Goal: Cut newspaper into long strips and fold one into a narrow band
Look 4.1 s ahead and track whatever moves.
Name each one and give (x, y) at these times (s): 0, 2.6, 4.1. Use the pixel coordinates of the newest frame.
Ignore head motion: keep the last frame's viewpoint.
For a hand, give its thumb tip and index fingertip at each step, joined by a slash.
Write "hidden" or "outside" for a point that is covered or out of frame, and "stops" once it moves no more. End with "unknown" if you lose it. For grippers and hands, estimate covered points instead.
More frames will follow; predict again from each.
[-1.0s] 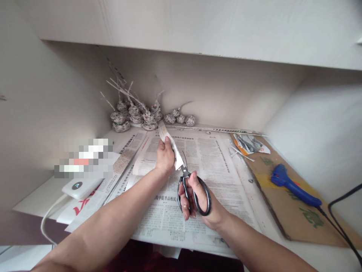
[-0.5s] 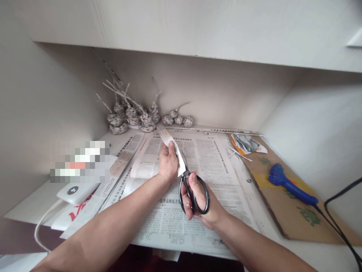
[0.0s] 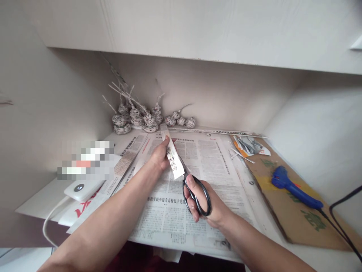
long newspaper strip with a picture: (173, 155) (181, 170) hidden

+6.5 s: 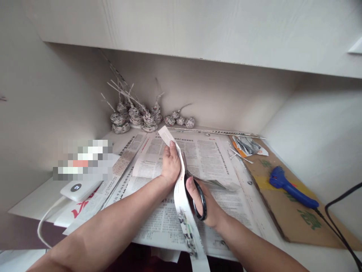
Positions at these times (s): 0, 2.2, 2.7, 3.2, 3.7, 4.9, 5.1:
black-handled scissors: (193, 191) (193, 191) (191, 188) (196, 184) (198, 182) (212, 168) (209, 169)
long newspaper strip with a picture: hidden (179, 204) (178, 206) (176, 211) (174, 213) (183, 209) (185, 188)
long newspaper strip: hidden (226, 188) (227, 189) (224, 179) (226, 179) (233, 174) (233, 174)
right hand: (185, 177)/(185, 196) (186, 176)/(185, 195) (184, 177)/(185, 194) (191, 171)/(187, 190) (195, 168)/(189, 189) (209, 159)/(203, 172) (203, 162)/(202, 173)

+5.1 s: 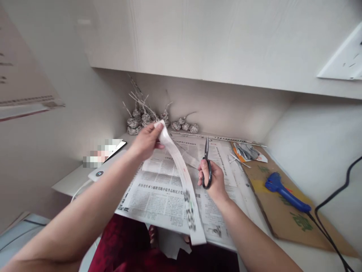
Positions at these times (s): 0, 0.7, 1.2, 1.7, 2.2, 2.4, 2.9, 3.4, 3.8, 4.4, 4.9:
black-handled scissors: (206, 166) (200, 168) (196, 170) (195, 171) (198, 170) (200, 169) (208, 171) (265, 198) (272, 208) (276, 210) (276, 210)
long newspaper strip with a picture: (184, 175) (118, 165) (135, 168) (133, 172) stops
left hand: (165, 124)/(164, 129) (141, 111)/(136, 117) (153, 130)/(151, 127) (146, 147)/(142, 141) (127, 177)/(126, 160) (127, 173)/(123, 161) (160, 229)/(169, 202) (145, 203)/(150, 201) (140, 202)/(145, 194) (146, 204)/(150, 197) (166, 210)/(167, 195)
right hand: (201, 159)/(201, 171) (191, 165)/(197, 174) (186, 168)/(197, 177) (185, 170)/(196, 178) (187, 167)/(196, 176) (189, 166)/(198, 175) (200, 173)/(209, 179) (268, 205)/(272, 208) (276, 213)/(278, 204) (239, 224)/(229, 208) (230, 227)/(223, 210)

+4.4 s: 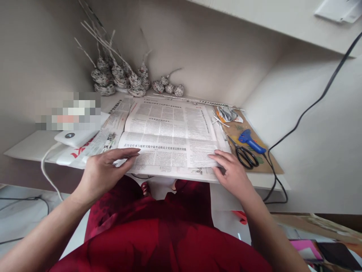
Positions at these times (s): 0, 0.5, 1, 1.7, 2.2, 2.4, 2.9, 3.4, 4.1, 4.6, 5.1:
left hand: (133, 157)/(137, 152) (154, 159)/(154, 149) (167, 164)/(169, 154) (184, 172)/(186, 158) (186, 164)/(187, 155) (191, 172)/(187, 156) (188, 170)/(181, 157) (183, 166)/(180, 160) (140, 160)/(153, 154) (138, 159)/(155, 154) (129, 156)/(140, 146)
right hand: (215, 165)/(209, 156) (209, 167)/(204, 157) (172, 163)/(174, 163) (217, 166)/(209, 153) (208, 165)/(202, 162) (207, 165)/(202, 162) (208, 166)/(204, 161) (209, 163)/(205, 161) (220, 165)/(209, 161) (201, 165)/(192, 159) (197, 164)/(189, 161)

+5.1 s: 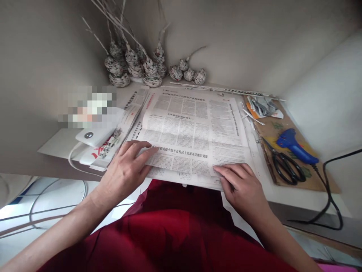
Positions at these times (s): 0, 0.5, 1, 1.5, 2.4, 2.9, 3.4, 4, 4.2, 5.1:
left hand: (148, 161)/(158, 149) (167, 168)/(183, 162) (167, 162)/(170, 158) (162, 165)/(183, 151) (171, 164)/(181, 163) (164, 164)/(172, 162) (155, 151)/(150, 152) (155, 151)/(147, 152) (155, 150)/(145, 152) (151, 150)/(143, 151)
right hand: (224, 174)/(214, 169) (206, 173)/(194, 167) (220, 171)/(214, 171) (219, 171)/(215, 171) (217, 172)/(212, 170) (218, 172)/(214, 173) (225, 165)/(234, 171) (229, 165)/(236, 171) (227, 162)/(235, 170) (223, 163)/(236, 173)

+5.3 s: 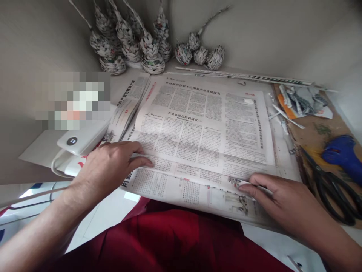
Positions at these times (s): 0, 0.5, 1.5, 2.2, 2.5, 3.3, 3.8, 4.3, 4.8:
left hand: (149, 158)/(140, 159) (148, 158)/(139, 159) (149, 156)/(139, 155) (151, 156)/(138, 156) (150, 154)/(138, 154) (150, 154)/(137, 152) (141, 157)/(149, 154) (142, 178)/(158, 160) (160, 196)/(163, 163)
right hand: (241, 185)/(258, 198) (242, 186)/(259, 198) (242, 186)/(257, 195) (242, 186)/(259, 195) (243, 184)/(258, 192) (242, 182)/(258, 189) (243, 181)/(259, 184) (253, 185)/(266, 186) (252, 182)/(264, 186)

